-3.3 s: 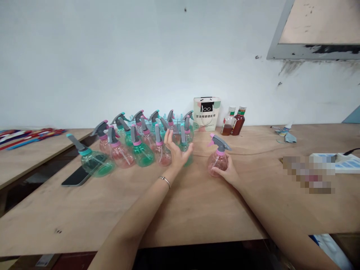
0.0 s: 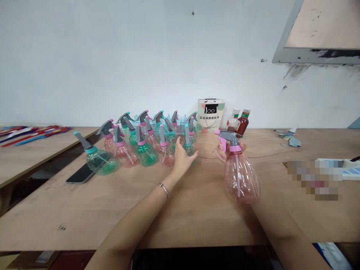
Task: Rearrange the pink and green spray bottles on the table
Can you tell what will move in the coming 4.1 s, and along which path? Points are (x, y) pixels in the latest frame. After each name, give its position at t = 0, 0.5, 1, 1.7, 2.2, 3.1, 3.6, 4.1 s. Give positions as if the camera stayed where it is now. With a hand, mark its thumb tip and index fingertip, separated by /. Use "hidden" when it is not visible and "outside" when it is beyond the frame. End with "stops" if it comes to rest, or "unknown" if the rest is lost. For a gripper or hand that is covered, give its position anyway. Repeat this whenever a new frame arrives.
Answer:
green spray bottle: (188, 148) (189, 157) (188, 159) (189, 159) (195, 163) (205, 169) (205, 170) (206, 167)
pink spray bottle: hidden hidden (233, 168) (248, 148) (247, 138) (249, 135) stops
left hand: (197, 151)/(181, 136) (195, 159)/(185, 147) (194, 165)/(184, 152) (194, 166)/(184, 151) (201, 175)/(191, 154) (211, 186)/(201, 160) (210, 187)/(200, 161) (213, 182)/(200, 161)

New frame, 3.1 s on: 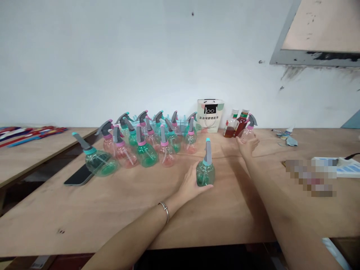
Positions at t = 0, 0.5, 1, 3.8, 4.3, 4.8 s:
green spray bottle: (206, 169) (206, 170) (207, 167) (233, 160) (268, 154) (266, 152)
pink spray bottle: (190, 140) (190, 140) (190, 140) (187, 163) stops
left hand: (212, 186)/(201, 160) (211, 187)/(201, 160) (214, 182)/(200, 161) (192, 171)/(186, 158) (193, 171)/(187, 158) (195, 176)/(187, 158)
right hand: (236, 137)/(253, 134) (242, 139)/(260, 136) (203, 162)/(197, 145) (239, 137)/(232, 134) (271, 139)/(271, 138) unknown

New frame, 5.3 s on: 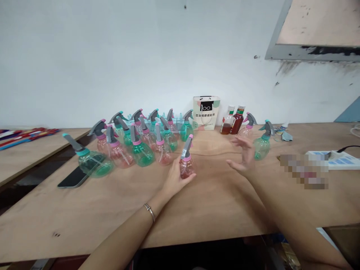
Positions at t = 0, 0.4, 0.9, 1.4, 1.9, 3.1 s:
pink spray bottle: (186, 163) (195, 170) (196, 168) (218, 174) (226, 175) (223, 155)
left hand: (193, 174)/(185, 157) (200, 182)/(190, 160) (199, 187)/(186, 161) (169, 155)/(157, 146) (190, 158)/(186, 145) (198, 139)/(197, 132)
right hand: (224, 161)/(237, 139) (185, 165)/(191, 141) (198, 140)/(196, 138) (216, 129)/(205, 136) (218, 130)/(205, 137) (214, 132)/(206, 132)

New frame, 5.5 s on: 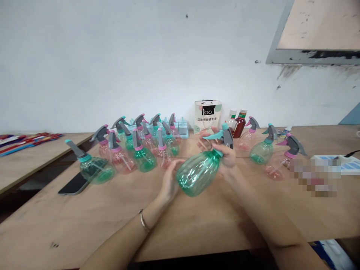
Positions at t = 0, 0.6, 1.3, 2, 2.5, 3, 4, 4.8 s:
green spray bottle: (201, 169) (204, 174) (201, 174) (207, 172) (227, 149) (228, 147) (232, 137) (232, 137)
pink spray bottle: (164, 154) (170, 157) (174, 161) (176, 162) (176, 161) (176, 161) (192, 170) (208, 171)
right hand: (210, 144)/(203, 135) (204, 144)/(204, 149) (204, 144)/(202, 147) (201, 144)/(200, 150) (224, 133)/(226, 131) unknown

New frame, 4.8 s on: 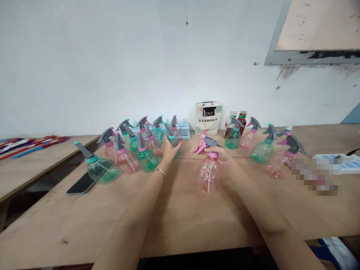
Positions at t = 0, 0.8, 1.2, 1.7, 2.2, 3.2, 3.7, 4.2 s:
pink spray bottle: (209, 170) (208, 168) (212, 171) (212, 166) (215, 162) (242, 150) (244, 144) (242, 145)
green spray bottle: (173, 143) (183, 171) (184, 172) (182, 171) (183, 171) (183, 171) (188, 169) (193, 171)
left hand: (181, 143)/(169, 133) (190, 177)/(182, 164) (190, 178)/(184, 165) (189, 177)/(183, 162) (189, 177)/(183, 162) (189, 177)/(183, 163) (194, 183)/(185, 162) (202, 188)/(188, 165)
right hand: (204, 150)/(200, 149) (210, 141)/(207, 145) (209, 143)/(206, 148) (215, 135)/(210, 141) (217, 133)/(214, 140) (241, 131)/(244, 135) (236, 141)/(247, 134) (187, 159)/(183, 149)

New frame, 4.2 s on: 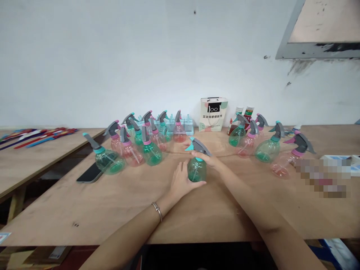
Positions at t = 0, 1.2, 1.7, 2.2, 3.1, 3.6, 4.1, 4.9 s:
green spray bottle: (197, 166) (216, 171) (214, 167) (211, 167) (217, 169) (212, 165) (250, 162) (260, 157)
pink spray bottle: (179, 130) (184, 145) (184, 156) stops
left hand: (204, 184)/(191, 161) (190, 146)/(182, 140) (190, 163)/(181, 151) stops
right hand: (191, 154)/(187, 145) (210, 141)/(203, 142) (211, 139)/(206, 141) (212, 140)/(206, 141) (212, 140)/(207, 143) (210, 137)/(206, 140) (250, 141)/(251, 142) (263, 146)/(284, 141)

